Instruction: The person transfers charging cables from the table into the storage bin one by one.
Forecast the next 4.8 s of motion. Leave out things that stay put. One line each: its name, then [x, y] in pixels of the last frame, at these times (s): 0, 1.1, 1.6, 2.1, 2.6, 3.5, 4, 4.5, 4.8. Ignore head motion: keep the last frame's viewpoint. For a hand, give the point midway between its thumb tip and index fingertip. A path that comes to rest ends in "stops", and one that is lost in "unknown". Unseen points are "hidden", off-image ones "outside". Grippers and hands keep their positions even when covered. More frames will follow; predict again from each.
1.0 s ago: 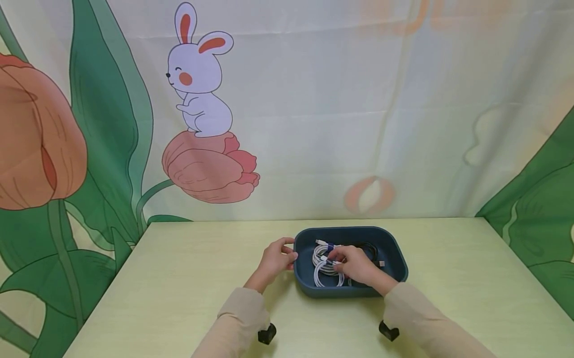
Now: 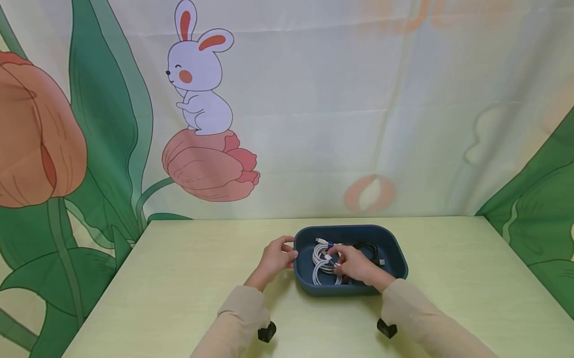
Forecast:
small coiled white cable with white tie: [327, 273] [322, 275] [319, 274] stops
right hand: [320, 253] [314, 256] [310, 256] stops

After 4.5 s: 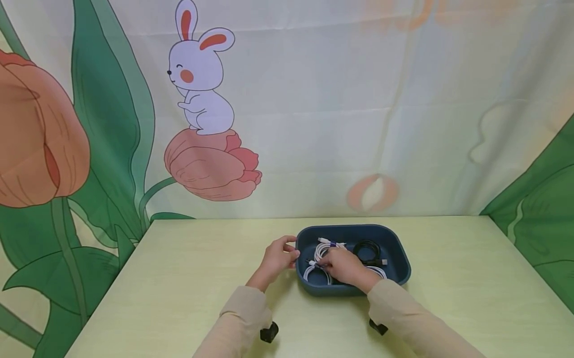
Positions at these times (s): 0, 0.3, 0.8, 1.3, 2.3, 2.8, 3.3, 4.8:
right hand: [309, 256] [309, 257] [310, 257] [325, 251] [318, 254] [317, 253] [315, 256] [310, 259]

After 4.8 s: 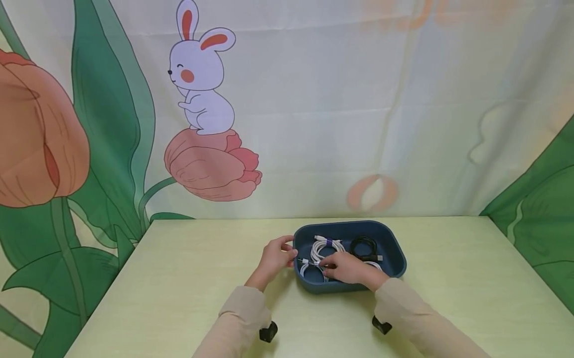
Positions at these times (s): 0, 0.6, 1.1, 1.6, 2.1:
right hand: [311, 259] [315, 252] [335, 247] [342, 242] [348, 243]

